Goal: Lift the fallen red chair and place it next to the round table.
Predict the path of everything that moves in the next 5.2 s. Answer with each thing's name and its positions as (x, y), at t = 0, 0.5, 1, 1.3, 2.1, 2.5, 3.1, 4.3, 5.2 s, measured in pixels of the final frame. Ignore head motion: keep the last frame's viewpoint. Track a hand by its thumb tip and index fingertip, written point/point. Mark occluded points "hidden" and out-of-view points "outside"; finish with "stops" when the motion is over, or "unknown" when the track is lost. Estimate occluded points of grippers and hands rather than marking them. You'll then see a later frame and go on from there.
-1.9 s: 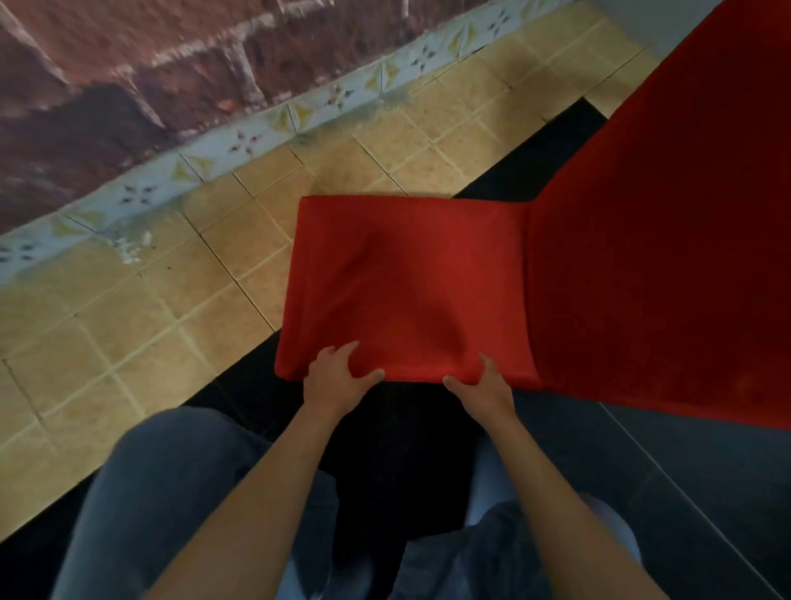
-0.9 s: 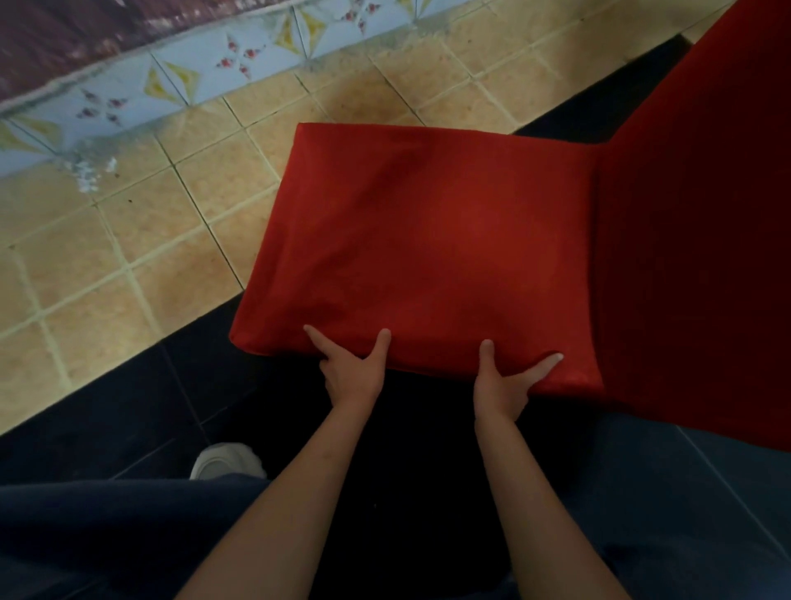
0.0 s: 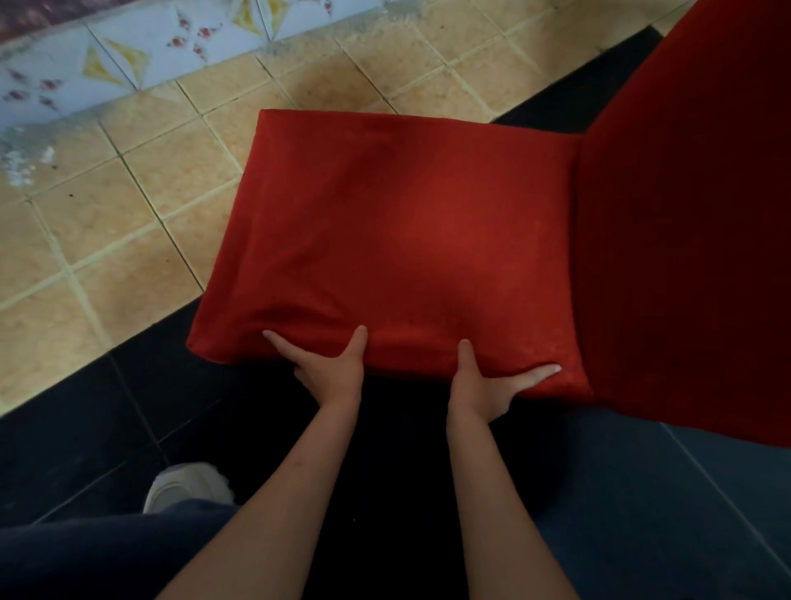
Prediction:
red covered chair: (569, 260) (566, 262) (569, 261) (575, 262) (529, 351) (468, 454) (436, 555) (581, 372) (610, 271)
left hand: (364, 324)/(269, 331) (359, 328)/(275, 325) (360, 331)/(276, 328) (354, 331)/(259, 328) (201, 381)/(72, 367) (64, 417)/outside outside (64, 132)/outside (102, 48)/(16, 49)
right hand: (463, 340)/(557, 371) (465, 343)/(554, 362) (467, 346)/(555, 363) (468, 343)/(564, 363) (358, 433)/(498, 482) (241, 515)/outside (123, 551)/outside (266, 233)/(514, 380) (252, 149)/(515, 267)

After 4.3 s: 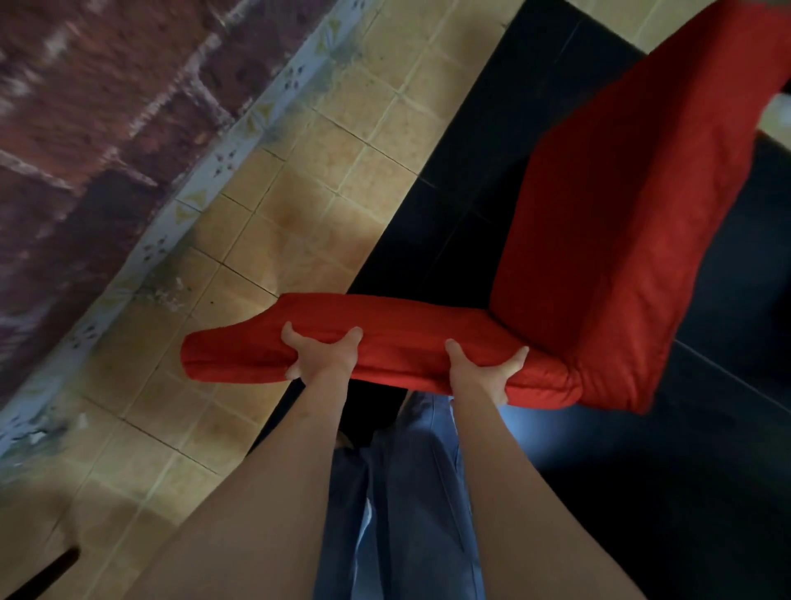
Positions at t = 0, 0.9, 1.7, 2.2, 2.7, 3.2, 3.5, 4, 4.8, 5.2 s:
red covered chair: (544, 328) (546, 289) (484, 288) (478, 293) (473, 293) (467, 290) (475, 294) (517, 268) (747, 201) outside
left hand: (360, 326)/(286, 321) (360, 295)/(298, 293) (267, 324)/(250, 274) (267, 339)/(249, 277) (267, 336)/(247, 283) (261, 343)/(242, 303) (250, 338)/(216, 283) (227, 314)/(203, 260) (265, 300)/(228, 198) (368, 346)/(330, 161)
right hand: (448, 336)/(526, 346) (443, 322)/(516, 313) (303, 337)/(333, 270) (308, 332)/(327, 278) (306, 331)/(324, 298) (307, 335)/(324, 306) (312, 333)/(329, 302) (336, 316)/(349, 284) (447, 316)/(441, 249) (521, 358)/(543, 249)

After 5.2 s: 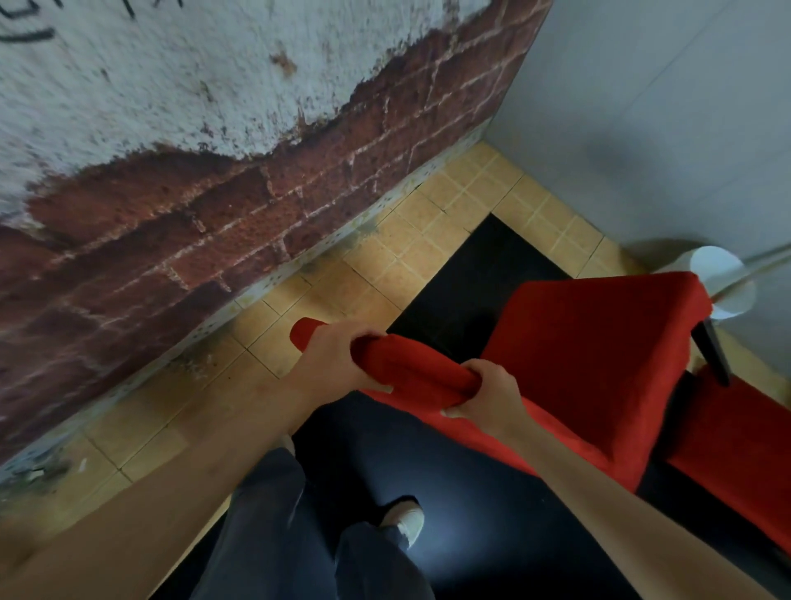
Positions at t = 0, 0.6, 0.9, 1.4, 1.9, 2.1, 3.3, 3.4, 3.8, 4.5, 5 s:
red covered chair: (544, 390) (612, 400) (672, 454) (767, 518) outside outside outside outside outside outside outside
left hand: (393, 393)/(391, 342) (451, 424)/(451, 384) (526, 466)/(524, 427) (632, 525)/(620, 477) outside outside outside outside outside outside/(733, 564) outside/(699, 548)
right hand: (439, 413)/(451, 375) (552, 474)/(562, 422) (626, 534)/(644, 442) (701, 564)/outside outside outside outside outside outside outside outside

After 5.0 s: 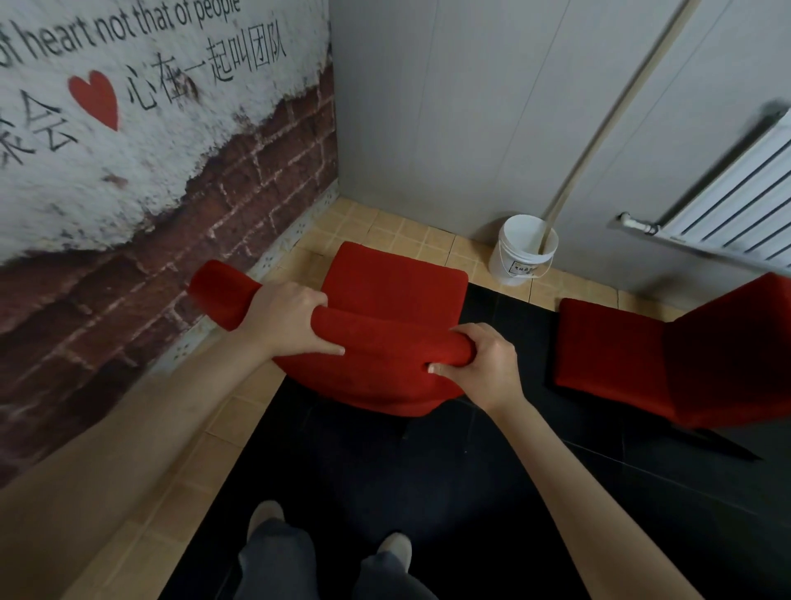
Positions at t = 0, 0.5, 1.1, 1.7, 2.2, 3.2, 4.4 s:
red covered chair: (383, 334) (374, 330) (323, 327) (323, 327) (323, 327) hidden hidden
left hand: (351, 353)/(322, 324) (369, 350)/(363, 302) (572, 311)/(563, 290) (700, 291)/(682, 277) (734, 280)/(717, 265) (629, 360)/(610, 350) (605, 383)/(572, 378)
right hand: (427, 365)/(446, 332) (443, 383)/(486, 316) (608, 389)/(655, 354) (745, 347)/(777, 333) (763, 323)/(788, 317) (651, 376)/(658, 376) (627, 388)/(664, 405)

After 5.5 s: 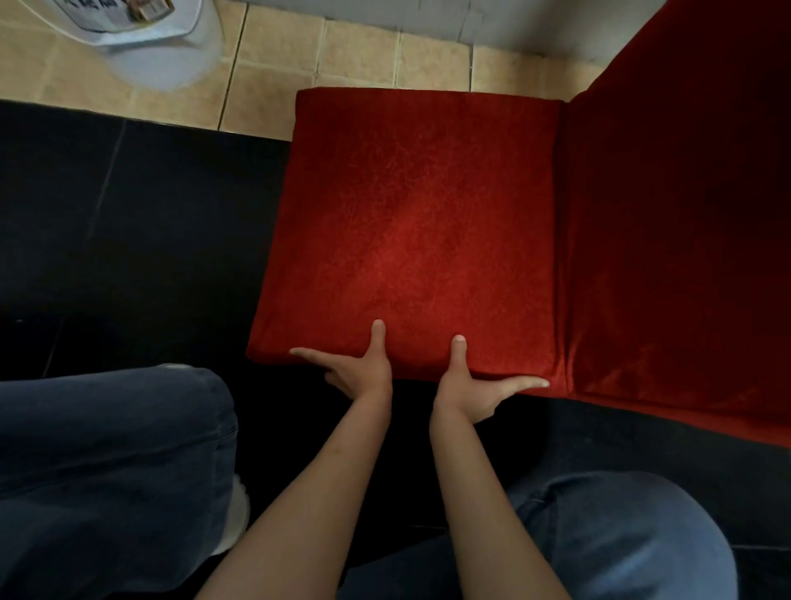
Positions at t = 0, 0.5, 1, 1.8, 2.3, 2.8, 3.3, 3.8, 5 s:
red covered chair: (562, 247) (561, 245) (561, 243) (554, 222) (566, 200) (567, 204) (569, 192) (538, 206) (506, 19)
left hand: (382, 318)/(294, 351) (384, 319)/(301, 358) (384, 320)/(300, 354) (364, 273)/(274, 314) (365, 235)/(263, 268) (363, 241)/(259, 262) (342, 245)/(217, 277) (251, 242)/(84, 269) outside
right hand: (453, 333)/(543, 383) (454, 331)/(543, 388) (453, 330)/(544, 385) (445, 285)/(542, 344) (455, 246)/(518, 293) (446, 249)/(524, 292) (440, 242)/(563, 311) (371, 252)/(524, 343) (266, 7)/(502, 66)

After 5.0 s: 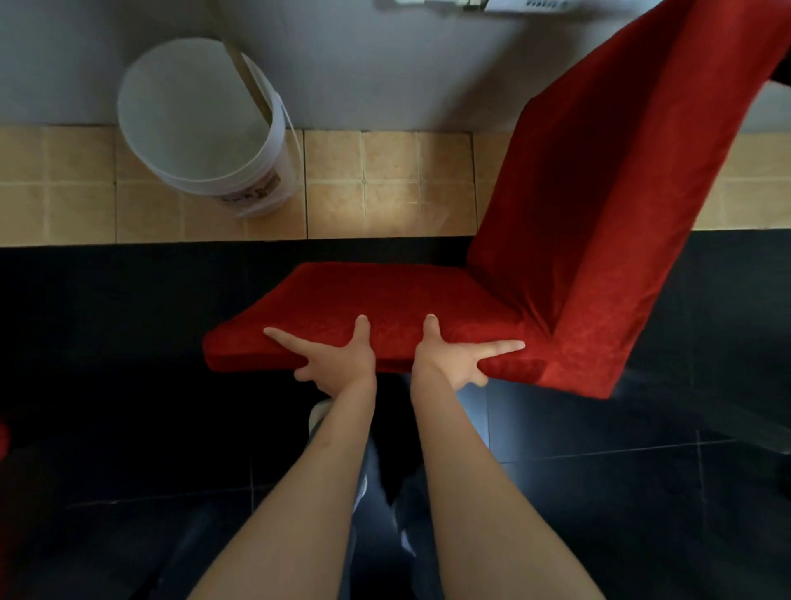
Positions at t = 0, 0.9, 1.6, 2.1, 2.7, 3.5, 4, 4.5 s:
red covered chair: (519, 303) (524, 255) (530, 249) (505, 249) (476, 248) (480, 258) (479, 269) (485, 268)
left hand: (365, 312)/(267, 329) (370, 274)/(274, 287) (333, 309)/(269, 278) (282, 307)/(263, 276) (294, 327)/(272, 273) (297, 328)/(267, 271) stops
right hand: (430, 313)/(523, 347) (435, 267)/(530, 290) (417, 278)/(500, 280) (360, 306)/(393, 256) (320, 331)/(336, 255) (339, 330)/(351, 264) (337, 333)/(348, 256) (343, 331)/(346, 257)

